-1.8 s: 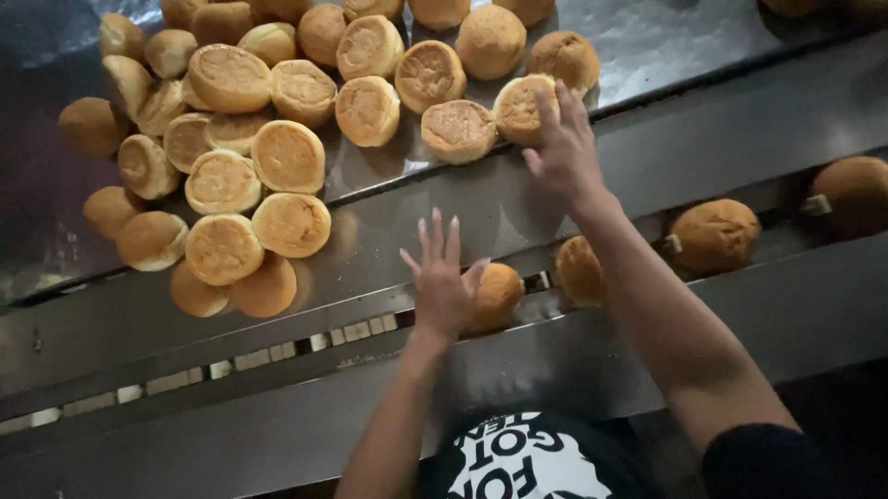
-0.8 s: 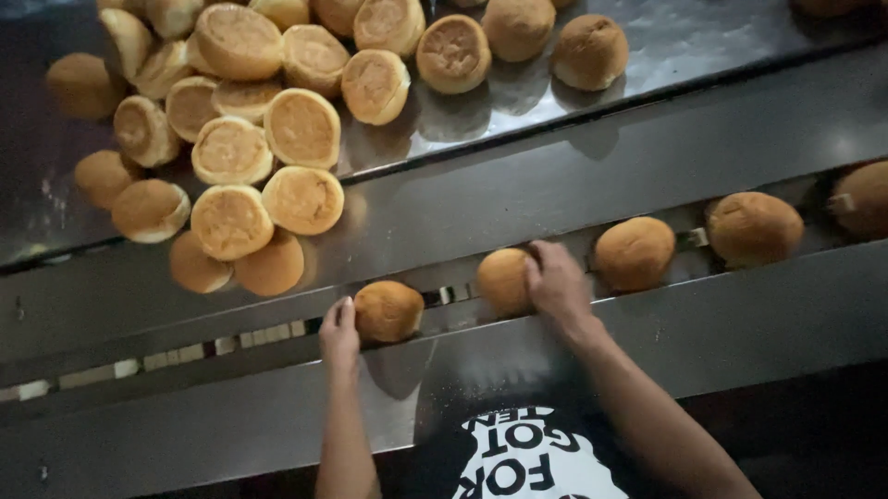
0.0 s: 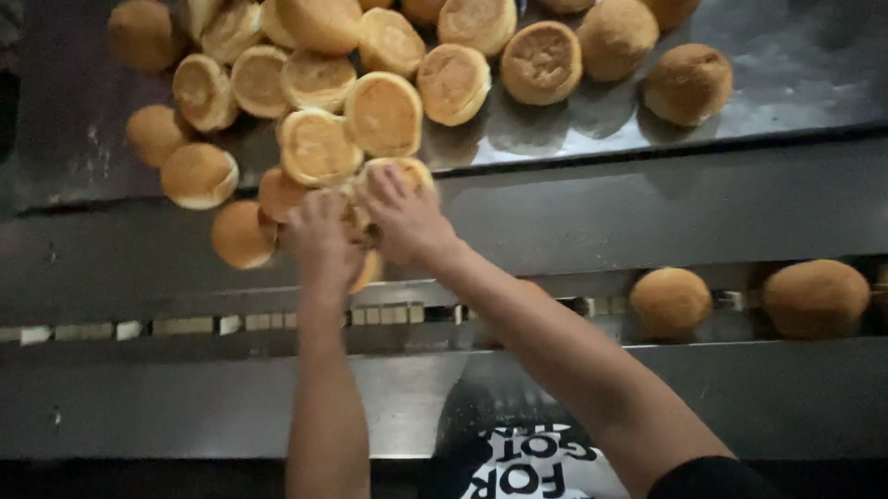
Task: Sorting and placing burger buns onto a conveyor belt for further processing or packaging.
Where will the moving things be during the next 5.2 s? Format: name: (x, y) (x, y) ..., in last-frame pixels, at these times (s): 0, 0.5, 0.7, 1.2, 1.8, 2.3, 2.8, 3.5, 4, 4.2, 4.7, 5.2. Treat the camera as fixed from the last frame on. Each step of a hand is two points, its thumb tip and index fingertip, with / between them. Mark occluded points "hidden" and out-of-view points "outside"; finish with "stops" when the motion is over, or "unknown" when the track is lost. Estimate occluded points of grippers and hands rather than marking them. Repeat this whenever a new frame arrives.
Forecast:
golden burger bun: (398, 190) (503, 280) (519, 327) (583, 355) (861, 448) (861, 448) (861, 448) hidden hidden hidden hidden hidden
golden burger bun: (333, 215) (374, 243) (376, 254) (339, 350) (379, 376) (442, 434) stops
golden burger bun: (361, 266) (361, 266) (361, 266) (361, 266) (497, 384) (608, 436) (608, 436) (608, 436) (608, 436) (608, 436) (608, 436) hidden
golden burger bun: (320, 146) (320, 146) (320, 146) (320, 146) (320, 146) (417, 211) (376, 255) (327, 340) (262, 319) (293, 316) (345, 315) (345, 315)
golden burger bun: (383, 114) (383, 114) (383, 114) (383, 114) (383, 114) (490, 212) (478, 305) (410, 377) stops
golden burger bun: (319, 19) (319, 19) (319, 19) (319, 19) (319, 19) (319, 19) (319, 19) (384, 259) (360, 320) (386, 320) stops
golden burger bun: hidden (387, 142) (387, 142) (387, 142) (387, 142) (387, 142) (387, 142) (387, 142) (387, 142) (387, 142) (415, 194) (327, 240)
golden burger bun: hidden (476, 91) (476, 91) (476, 91) (476, 91) (476, 91) (476, 91) (476, 91) (476, 91) (476, 91) (487, 193) (519, 208)
left hand: (354, 246)/(340, 198) (369, 230)/(362, 215) (350, 235)/(349, 225) (306, 341)/(322, 330) (390, 333)/(378, 310) (440, 261)/(424, 201) (360, 245)/(361, 238) (312, 316)/(319, 304) (256, 320)/(237, 306) (329, 334)/(298, 301) (444, 246)/(432, 181) (341, 245)/(332, 235)
right hand: (375, 241)/(356, 192) (521, 247)/(507, 219) (524, 284)/(507, 264) (553, 334)/(554, 294) (482, 356)/(480, 302) (486, 252)/(479, 201) (499, 282)/(498, 265) (393, 296)/(364, 257) (375, 360)/(340, 331) (472, 308)/(488, 267) (487, 243)/(498, 183) (526, 224)/(538, 190)

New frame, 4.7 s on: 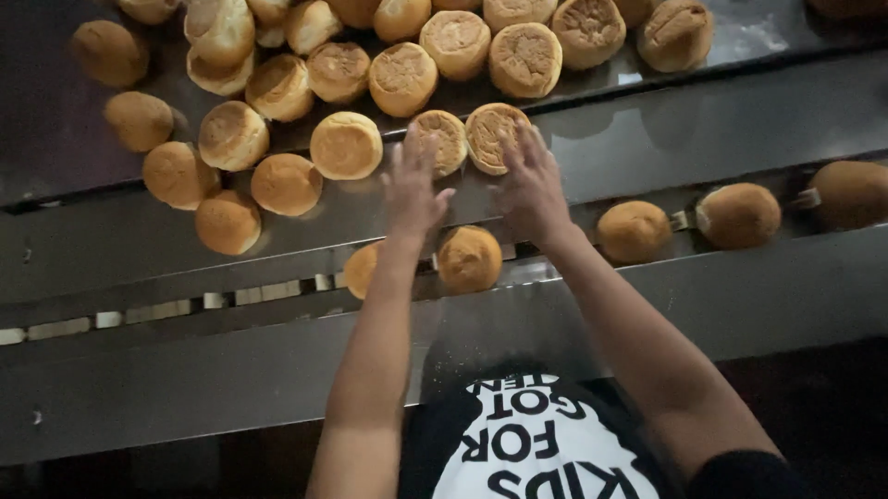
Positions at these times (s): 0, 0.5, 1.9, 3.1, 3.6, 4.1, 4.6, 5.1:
golden burger bun: (436, 143) (355, 194) (376, 270) (485, 226) (730, 111) stops
golden burger bun: (497, 137) (516, 154) (469, 251) (616, 216) (616, 216) (616, 216) (616, 216) hidden
golden burger bun: (346, 146) (346, 146) (326, 146) (671, 185) stops
golden burger bun: (286, 184) (286, 184) (286, 184) (283, 177) (363, 230) (424, 236) (571, 205) (571, 205)
golden burger bun: (524, 60) (524, 60) (524, 60) (524, 60) (524, 60) (524, 60) (465, 103) (415, 154)
golden burger bun: (587, 30) (587, 30) (587, 30) (587, 30) (587, 30) (587, 30) (536, 79) (504, 164)
left hand: (451, 197)/(437, 136) (357, 205)/(344, 198) (388, 175)/(349, 124) (309, 211)/(280, 187) (367, 265)/(354, 223) (456, 275)/(426, 236) (455, 235)/(426, 190) (432, 184)/(416, 147)
right hand: (491, 188)/(500, 131) (519, 171)/(526, 140) (474, 271)/(467, 249) (516, 246)/(510, 234) (517, 243)/(512, 229) (533, 90)/(555, 48) (479, 120)/(499, 99) (504, 183)/(504, 152)

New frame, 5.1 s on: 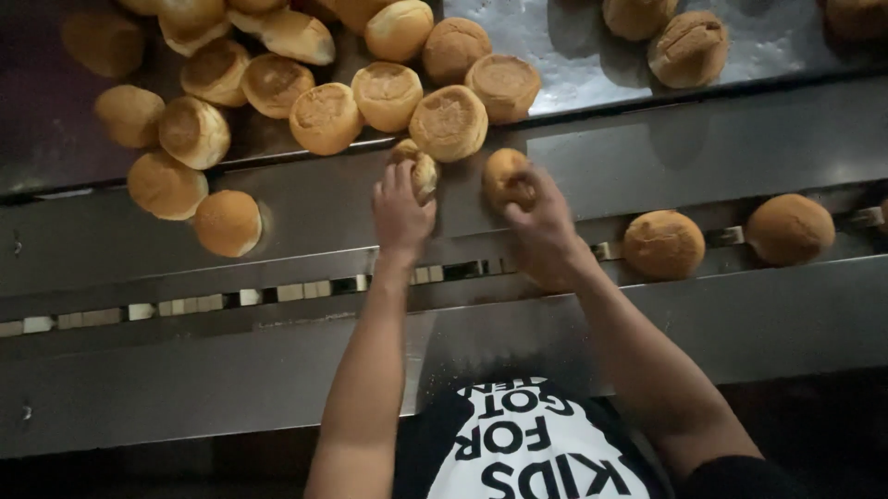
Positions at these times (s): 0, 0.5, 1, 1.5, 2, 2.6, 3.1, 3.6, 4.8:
golden burger bun: (413, 169) (386, 244) (373, 299) (355, 290) (419, 268) stops
golden burger bun: (508, 180) (461, 269) (840, 202) (840, 202) (840, 202) (840, 202) (840, 202) (840, 202) hidden
golden burger bun: (448, 122) (408, 185) (428, 223) (422, 265) (422, 322) (373, 282) (473, 232) (781, 272) (781, 272)
golden burger bun: (502, 86) (502, 86) (452, 155) (514, 206) (534, 260) (590, 252) (670, 239) stops
golden burger bun: (687, 50) (687, 50) (687, 50) (687, 50) (687, 50) (687, 50) (687, 50) (670, 33) (459, 319)
golden burger bun: hidden hidden hidden hidden hidden hidden (643, 2) outside (391, 248)
left hand: (430, 201)/(414, 164) (383, 259)/(380, 222) (343, 322)/(342, 288) (322, 305)/(305, 280) (415, 336)/(422, 271) (420, 295)/(392, 258) (466, 274)/(444, 235) (406, 147)/(368, 103) (388, 260)/(398, 251)
right hand: (504, 207)/(506, 174) (473, 263)/(469, 233) (444, 235)/(451, 206) (547, 209)/(510, 211) (557, 237)/(531, 240) (596, 255)/(599, 231) (683, 158)/(713, 126) (611, 25)/outside (497, 318)/(470, 312)

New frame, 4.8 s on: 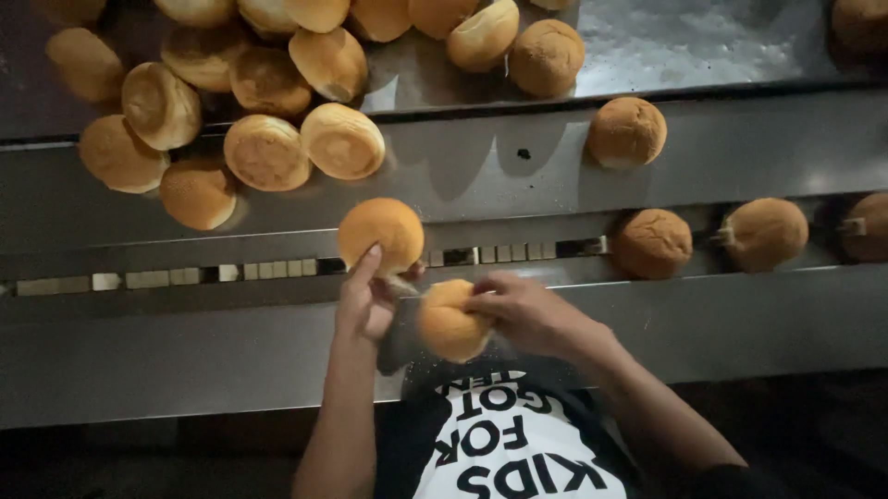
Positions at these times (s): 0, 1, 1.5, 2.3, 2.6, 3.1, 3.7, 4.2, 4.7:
golden burger bun: (455, 319) (830, 295) (830, 295) (830, 295) hidden hidden hidden hidden hidden
golden burger bun: (380, 236) (717, 253) (717, 253) (717, 253) (717, 253) (717, 253) (717, 253) hidden hidden
golden burger bun: (627, 132) (627, 132) (627, 135) (593, 264) (593, 264) (593, 264) (593, 264) (593, 264) hidden
golden burger bun: (343, 140) (343, 140) (343, 140) (451, 252) (503, 269) (564, 264) outside stops
golden burger bun: (266, 152) (266, 152) (266, 152) (356, 229) (399, 259) (440, 246) (496, 259) (568, 251) (642, 244)
golden burger bun: hidden hidden hidden hidden hidden hidden (617, 49) (547, 158) (551, 248)
golden burger bun: hidden hidden hidden hidden hidden hidden (540, 54) (494, 207) (397, 262)
golden burger bun: hidden hidden hidden hidden hidden hidden (660, 52) (506, 115) (470, 212)
left hand: (375, 249)/(385, 240) (420, 319)/(417, 293) (368, 205)/(326, 159) (438, 243)/(420, 227) (416, 265)/(391, 232) (431, 271)/(454, 252) (513, 318)/(520, 297) (461, 266)/(431, 225) (421, 268)/(372, 249)
right hand: (490, 317)/(461, 310) (490, 186)/(488, 179) (593, 145)/(638, 93) (492, 306)/(513, 230) (522, 297)/(519, 236) (571, 250)/(588, 206) (576, 96)/(556, 40) (516, 195)/(514, 181) (556, 265)/(556, 253)

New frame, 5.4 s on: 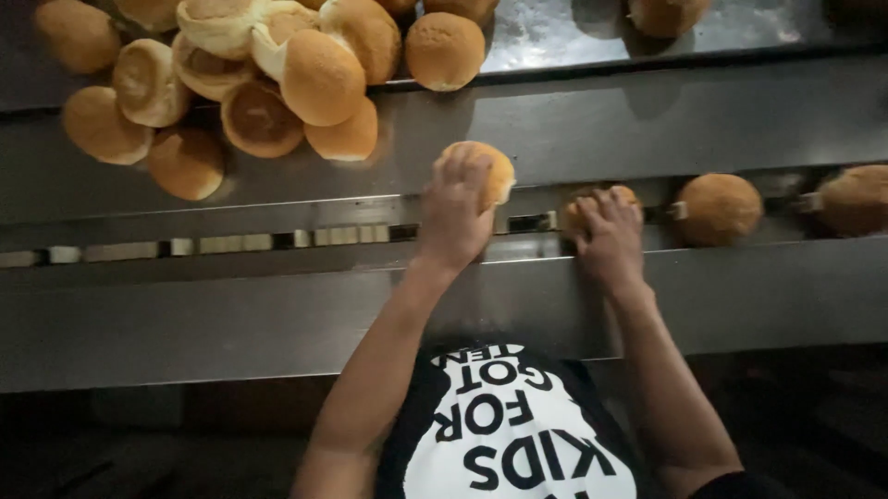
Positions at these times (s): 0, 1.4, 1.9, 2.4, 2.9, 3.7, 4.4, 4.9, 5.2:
golden burger bun: (602, 215) (797, 235) hidden hidden hidden hidden hidden hidden hidden
golden burger bun: (477, 175) (641, 237) (641, 237) hidden hidden hidden hidden hidden hidden
golden burger bun: (444, 51) (408, 253) (834, 158) (834, 158) (834, 158) (834, 158) (834, 158) hidden hidden
golden burger bun: hidden (444, 93) (588, 229) (642, 214) (642, 214) hidden hidden hidden hidden
golden burger bun: hidden (468, 17) (636, 177) (706, 153) (822, 169) (842, 190) hidden hidden hidden
golden burger bun: (343, 130) (343, 130) (343, 125) (449, 226) (730, 171) stops
golden burger bun: hidden hidden hidden hidden hidden (564, 197) (617, 203) stops
golden burger bun: hidden hidden hidden hidden hidden (708, 7) (568, 67) (472, 225) (504, 235)
golden burger bun: (322, 78) (322, 78) (322, 78) (322, 78) (322, 78) (322, 78) (322, 78) (432, 137) (443, 142)
golden burger bun: hidden hidden hidden hidden hidden hidden (351, 114) (380, 174) (363, 210)
golden burger bun: hidden hidden hidden hidden hidden hidden (326, 54) (358, 114) (358, 158)
left hand: (488, 201)/(490, 161) (379, 225)/(332, 181) (390, 139)/(347, 134) (448, 264)/(444, 209) (621, 255)/(635, 200) (503, 216)/(473, 194) (395, 146)/(331, 103) (393, 205)/(379, 160) (366, 241)/(360, 204)
right hand: (577, 236)/(579, 200) (439, 117)/(439, 62) (580, 253)/(602, 239) (665, 161)/(749, 138) (804, 187)/(836, 192) (803, 195)/(867, 177) (555, 80)/(564, 64) (459, 232)/(453, 177) (433, 166)/(443, 123)

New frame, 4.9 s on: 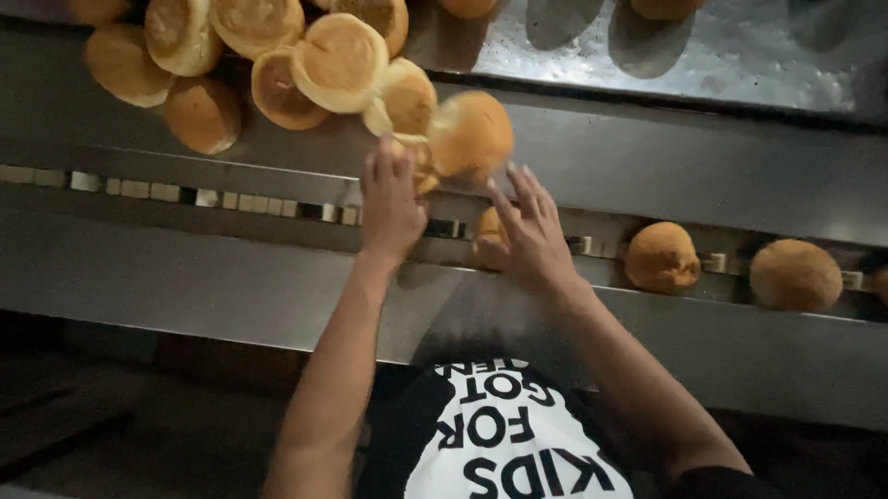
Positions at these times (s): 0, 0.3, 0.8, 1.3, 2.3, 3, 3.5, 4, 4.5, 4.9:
golden burger bun: (497, 238) (528, 255) (528, 255) (528, 255) (528, 255) hidden hidden hidden hidden hidden
golden burger bun: (470, 136) (485, 147) (468, 243) (677, 259) (677, 259) (677, 259) hidden hidden hidden hidden
golden burger bun: (409, 164) (385, 197) (387, 210) (383, 248) (540, 220) stops
golden burger bun: (401, 100) (393, 146) (393, 146) (404, 149) (463, 256) (393, 209) (396, 68) stops
golden burger bun: (340, 62) (340, 62) (340, 62) (334, 144) (497, 288) (648, 247) (652, 139) (652, 139) hidden hidden
golden burger bun: hidden hidden (374, 28) (374, 28) (374, 28) (374, 28) (374, 28) (382, 71) (340, 203) (413, 217)
golden burger bun: hidden hidden hidden hidden hidden hidden hidden (483, 42) (534, 152) (539, 232)
left hand: (417, 199)/(411, 151) (382, 232)/(384, 193) (376, 237)/(367, 185) (367, 277)/(376, 220) (463, 289)/(467, 250) (441, 251)/(436, 203) (376, 74)/(338, 16) (371, 71)/(355, 38) (299, 187)/(308, 183) (380, 211)/(359, 190)
right hand: (481, 242)/(487, 185) (467, 168)/(488, 125) (484, 274)/(466, 222) (407, 185)/(405, 151) (542, 282)/(524, 279) (704, 229)/(732, 224) outside (488, 13)/(487, 15) (537, 137)/(523, 149) (573, 209)/(575, 211)

